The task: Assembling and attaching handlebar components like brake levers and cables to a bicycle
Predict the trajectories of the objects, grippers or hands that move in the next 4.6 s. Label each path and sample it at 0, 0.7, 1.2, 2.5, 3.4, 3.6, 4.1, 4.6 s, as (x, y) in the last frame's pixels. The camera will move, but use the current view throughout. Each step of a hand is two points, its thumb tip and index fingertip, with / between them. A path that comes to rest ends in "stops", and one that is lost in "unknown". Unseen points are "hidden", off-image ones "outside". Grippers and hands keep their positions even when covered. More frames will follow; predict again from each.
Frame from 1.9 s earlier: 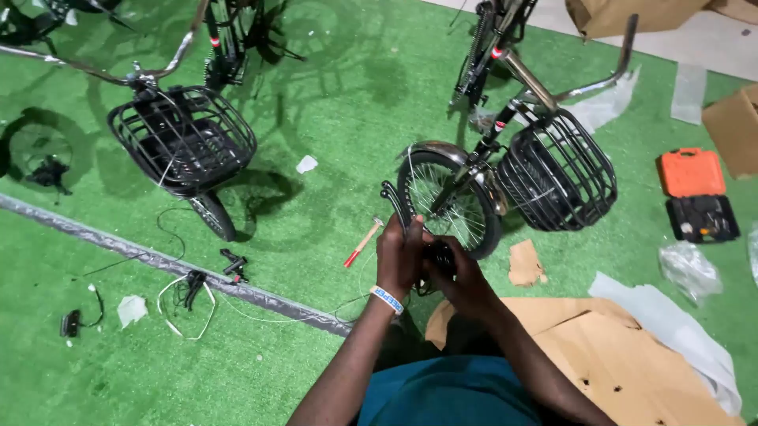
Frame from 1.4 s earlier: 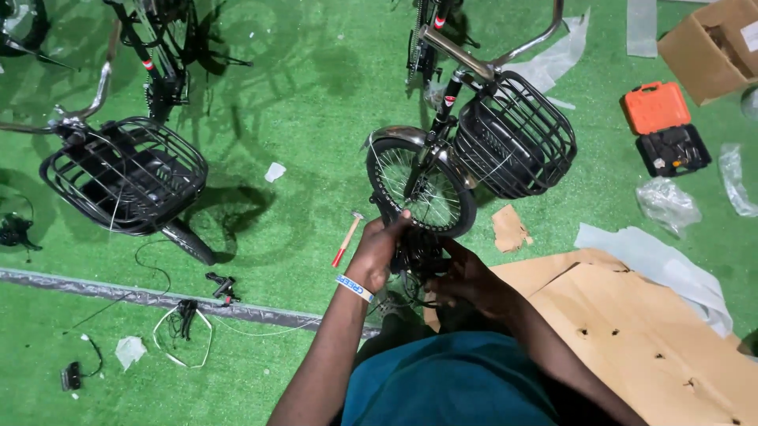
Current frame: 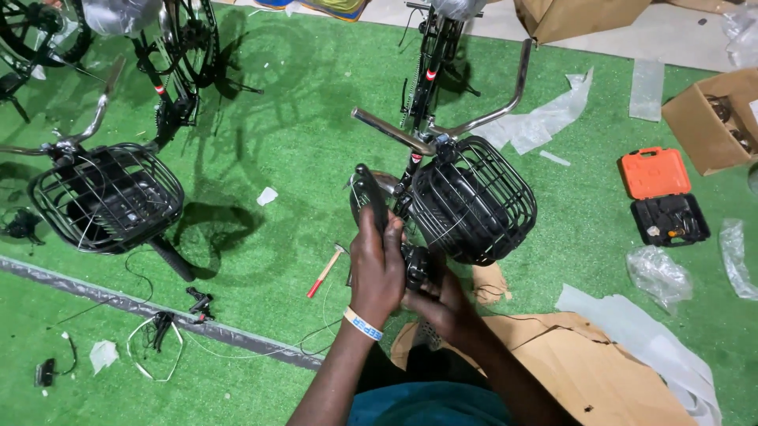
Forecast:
black brake lever with cable: (370, 204) (268, 204) (120, 127) (220, 166) (573, 231) (532, 229) (496, 216) (520, 195)
black brake lever with cable: (391, 225) (288, 220) (132, 116) (235, 161) (607, 253) (656, 205) (609, 234) (619, 233)
left hand: (395, 222)/(392, 218) (276, 197)/(280, 197) (130, 109)/(150, 116) (232, 147)/(240, 156) (588, 226)/(588, 214) (547, 221)/(553, 208) (489, 196)/(499, 196) (525, 204)/(535, 184)
right hand: (403, 292)/(402, 257) (422, 278)/(440, 259) (340, 261)/(339, 262) (696, 286)/(705, 294) (636, 257)/(608, 241) (692, 227)/(669, 219) (561, 242)/(568, 233) (571, 225)/(575, 234)

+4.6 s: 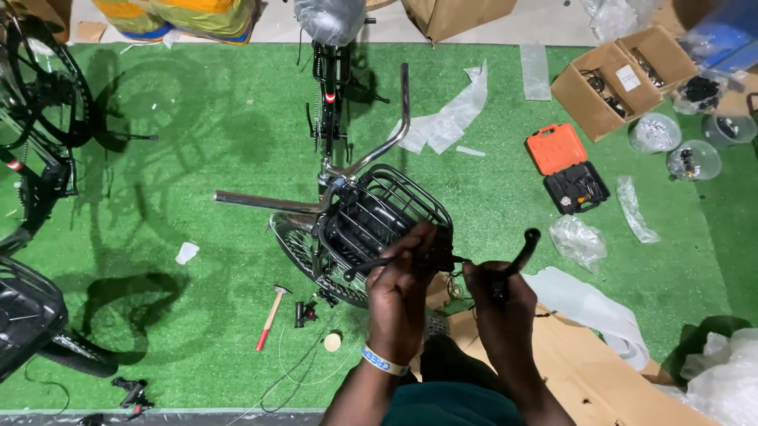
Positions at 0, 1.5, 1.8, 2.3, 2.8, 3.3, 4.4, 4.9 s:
black brake lever with cable: (409, 259) (160, 236) (156, 235) (157, 228) (175, 232) (284, 233) (305, 224) (305, 224)
black brake lever with cable: (512, 270) (571, 240) (536, 232) (466, 226) (479, 234) (483, 223) hidden hidden
left hand: (415, 268)/(421, 245) (204, 224)/(208, 221) (202, 218)/(207, 213) (210, 211)/(214, 211) (221, 219)/(225, 213) (315, 230)/(312, 224) (424, 355)/(413, 346) (608, 193)/(586, 166)
right hand: (469, 268)/(474, 276) (546, 234)/(545, 238) (502, 236)/(504, 239) (432, 240)/(432, 240) (445, 248)/(444, 247) (456, 235)/(457, 232) unknown

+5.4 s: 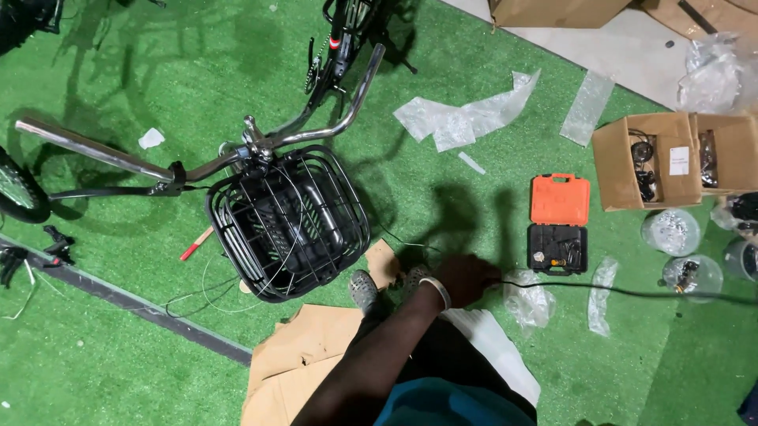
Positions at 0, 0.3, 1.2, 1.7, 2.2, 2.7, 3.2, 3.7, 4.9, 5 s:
black brake lever with cable: hidden (548, 219) hidden hidden hidden (399, 281) (544, 170) (509, 152) (376, 138) (377, 131)
left hand: (491, 286)/(501, 266) (477, 256)/(487, 257) (389, 311)/(393, 303) (366, 343)/(368, 336) (345, 332)/(336, 330) (391, 307)/(396, 293) (340, 355)/(339, 349) (312, 344)/(306, 336) (349, 132)/(359, 127) (360, 124)/(370, 120)
right hand: (742, 178)/(744, 170) (521, 222)/(508, 214) unknown

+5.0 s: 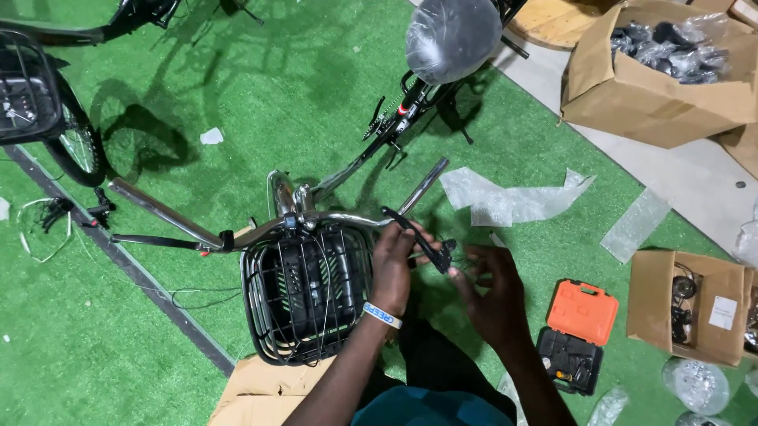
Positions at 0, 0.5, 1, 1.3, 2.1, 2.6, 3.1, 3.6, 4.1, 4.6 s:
black brake lever with cable: (426, 245) (496, 195) (491, 175) (481, 172) (417, 233) (404, 224) stops
black bicycle with front basket: (301, 217) (301, 217) (304, 212) (304, 213) (303, 213) (304, 215) (294, 213) (270, 223) (280, 223) (274, 217)
left hand: (412, 231)/(423, 228) (445, 220)/(451, 200) (406, 233)/(401, 208) (397, 226)/(402, 207) (386, 235)/(389, 203) (378, 253)/(381, 218) (266, 313)/(267, 290) (209, 398)/(204, 362) (202, 353)/(202, 325) (232, 229)/(217, 202)
right hand: (453, 269)/(464, 252) (472, 201)/(480, 192) (475, 175)/(479, 168) (467, 172)/(471, 168) (403, 237)/(405, 227) (393, 254)/(397, 250) (294, 295)/(300, 284) (245, 315)/(286, 286) (260, 318)/(286, 288) (387, 240)/(403, 241)

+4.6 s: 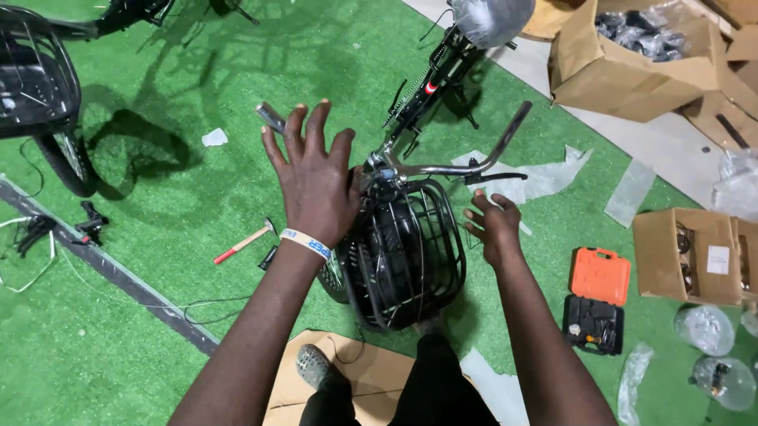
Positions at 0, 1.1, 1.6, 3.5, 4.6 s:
black brake lever with cable: (486, 178) (485, 189) (485, 198) hidden hidden
black bicycle with front basket: (385, 166) (394, 165) (390, 165) (369, 232) (369, 232)
left hand: (358, 173)/(349, 140) (334, 156)/(338, 167) (341, 161)/(341, 160) outside outside/(6, 294)
right hand: (474, 193)/(485, 196) (470, 186)/(473, 187) (466, 191)/(476, 190) unknown

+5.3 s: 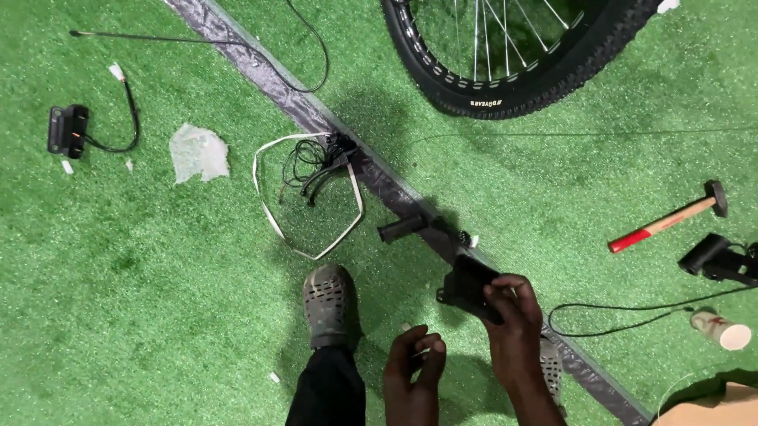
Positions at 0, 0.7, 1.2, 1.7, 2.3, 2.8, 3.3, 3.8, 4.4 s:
black handlebar control unit with red button: (471, 290) (479, 357) (478, 365) (480, 383) (511, 411) (498, 383) (419, 222) (368, 166) (368, 166)
black brake levers with bundled cables: (322, 162) (322, 162) (322, 162) (322, 162) (322, 162) (322, 162) (322, 162) (327, 161) (302, 157)
left hand: (441, 343)/(429, 331) (454, 354)/(447, 327) (457, 371)/(447, 330) (454, 359)/(454, 331) (456, 378)/(481, 363) (456, 373)/(469, 341) (399, 323)/(401, 291) (302, 305)/(304, 286) (318, 301)/(317, 291)
right hand: (487, 291)/(495, 286) (481, 357)/(494, 330) (470, 350)/(491, 314) (478, 391)/(477, 365) (509, 407)/(514, 392) (519, 374)/(509, 361) (434, 221)/(436, 216) (332, 158)/(344, 162) (321, 174)/(338, 168)

